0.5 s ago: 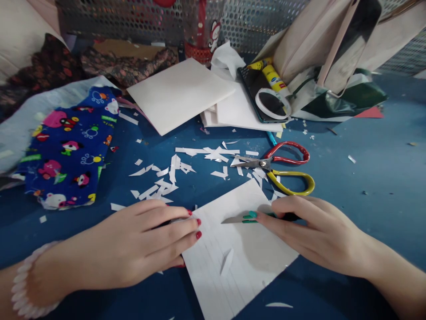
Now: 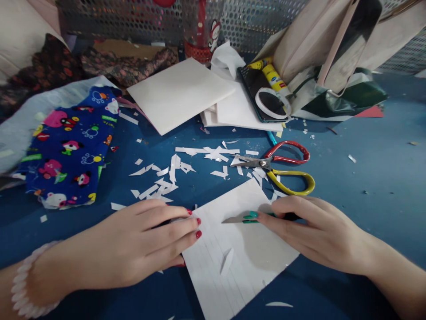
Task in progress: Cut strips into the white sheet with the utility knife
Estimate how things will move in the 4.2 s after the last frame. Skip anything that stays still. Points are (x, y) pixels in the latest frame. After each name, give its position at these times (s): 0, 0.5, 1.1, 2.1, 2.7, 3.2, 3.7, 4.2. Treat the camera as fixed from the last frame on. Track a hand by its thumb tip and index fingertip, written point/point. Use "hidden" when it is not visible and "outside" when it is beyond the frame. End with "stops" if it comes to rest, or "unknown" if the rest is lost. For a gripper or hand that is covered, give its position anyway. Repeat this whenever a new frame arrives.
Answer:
teal and black utility knife: (257, 217) (257, 217) (257, 220) (258, 227) (261, 232) (263, 237) (264, 242) (265, 226)
right hand: (274, 218)/(263, 221) (271, 218)/(262, 222) (269, 221)/(262, 225) (276, 228)/(261, 229) (279, 233)/(264, 237) (286, 236)/(267, 241) (283, 241)/(267, 247) (289, 225)/(268, 230)

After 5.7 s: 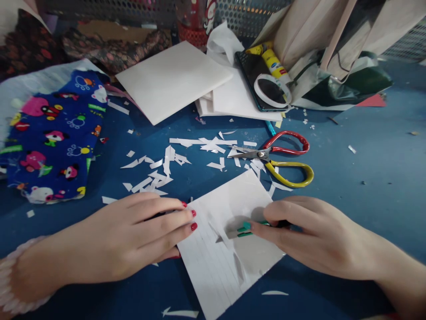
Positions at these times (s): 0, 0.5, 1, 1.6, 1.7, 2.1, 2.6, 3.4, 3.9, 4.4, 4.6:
teal and black utility knife: (252, 228) (255, 239) (251, 214) (248, 212) (248, 212) (249, 213) (249, 212) (250, 212) (250, 213) (250, 216) (250, 217)
right hand: (268, 228)/(254, 229) (269, 240)/(257, 243) (274, 215)/(253, 217) (271, 213)/(251, 215) (270, 213)/(252, 216) (268, 215)/(252, 219) (268, 213)/(253, 216) (271, 215)/(251, 217) (272, 216)/(251, 217) (270, 216)/(254, 221) (268, 217)/(259, 221)

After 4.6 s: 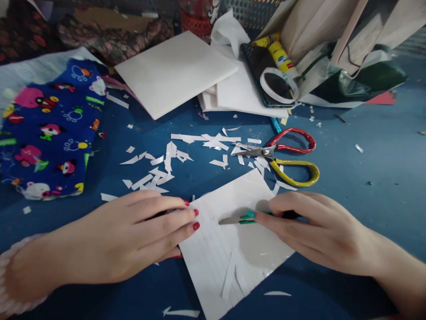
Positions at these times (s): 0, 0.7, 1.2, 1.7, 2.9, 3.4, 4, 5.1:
teal and black utility knife: (254, 217) (255, 221) (255, 222) (252, 215) (254, 223) (256, 228) (251, 236) (259, 221)
left hand: (181, 244)/(193, 232) (180, 247)/(193, 233) (181, 246)/(194, 231) (181, 245)/(192, 232) (180, 243)/(193, 231) (179, 245)/(191, 235) (184, 250)/(203, 233) (175, 239)/(203, 241)
right hand: (275, 217)/(263, 221) (274, 219)/(261, 222) (273, 222)/(260, 222) (274, 218)/(253, 218) (271, 226)/(262, 228) (281, 248)/(252, 233) (282, 252)/(254, 243) (274, 225)/(260, 225)

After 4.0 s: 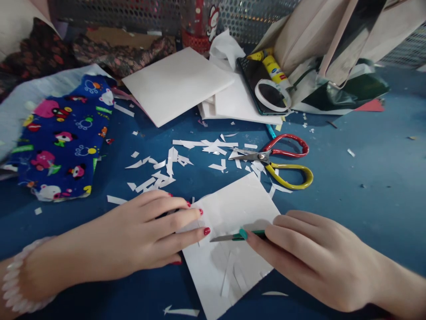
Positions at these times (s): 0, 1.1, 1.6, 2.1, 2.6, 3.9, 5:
teal and black utility knife: (247, 235) (255, 222) (255, 223) (256, 224) (256, 222) (255, 221) (275, 214)
left hand: (185, 248)/(202, 233) (176, 238)/(202, 241) (178, 238)/(202, 240) (178, 239)/(201, 241) (176, 238)/(200, 240) (172, 233)/(199, 241) (172, 234)/(200, 239)
right hand: (274, 248)/(250, 242) (269, 225)/(256, 225) (270, 224)/(256, 224) (273, 225)/(260, 224) (276, 223)/(259, 224) (273, 222)/(260, 224) (300, 212)/(273, 215)

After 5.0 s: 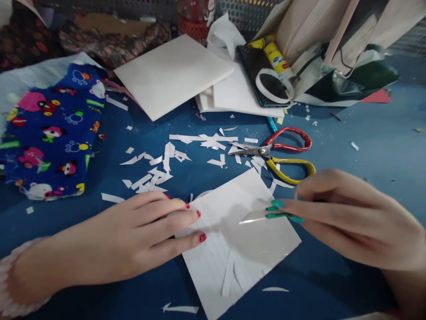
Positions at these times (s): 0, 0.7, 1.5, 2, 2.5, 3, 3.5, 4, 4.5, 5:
teal and black utility knife: (276, 211) (268, 191) (266, 191) (266, 199) (262, 196) (264, 193) (265, 196) (267, 199) (269, 202) (271, 205)
white sheet with score lines: (232, 241) (227, 214) stops
left hand: (169, 233)/(199, 237) (168, 218)/(194, 216) stops
right hand: (303, 208)/(275, 212) (288, 191)/(270, 190) (292, 192)/(268, 186) (283, 196)/(285, 201) (279, 193)/(279, 194) (282, 191)/(285, 192) (282, 194)/(286, 193) (283, 199)/(285, 196) (282, 200)/(286, 198) (284, 201)/(288, 201)

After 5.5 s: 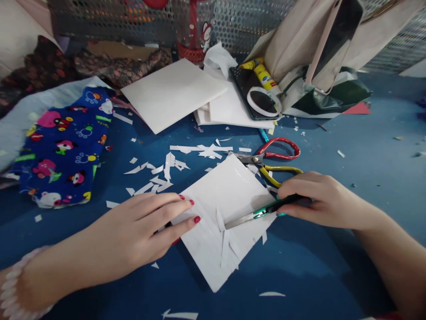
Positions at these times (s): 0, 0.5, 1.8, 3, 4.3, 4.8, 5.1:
teal and black utility knife: (266, 211) (266, 211) (256, 195) (261, 197) (258, 207) (266, 197) (260, 194)
white sheet with score lines: (223, 220) (223, 220) (223, 220) (219, 220) (219, 226) (211, 208) (209, 201)
left hand: (170, 227)/(195, 221) (171, 228)/(195, 222) (173, 246)/(194, 239) outside/(230, 284) (168, 279)/(177, 271) (164, 248)/(187, 237) (165, 247)/(188, 237)
right hand: (277, 207)/(282, 206) (277, 206)/(280, 206) (270, 193)/(273, 194) (279, 195)/(281, 198) (273, 203)/(273, 203) (282, 193)/(283, 194) (276, 189)/(276, 191)

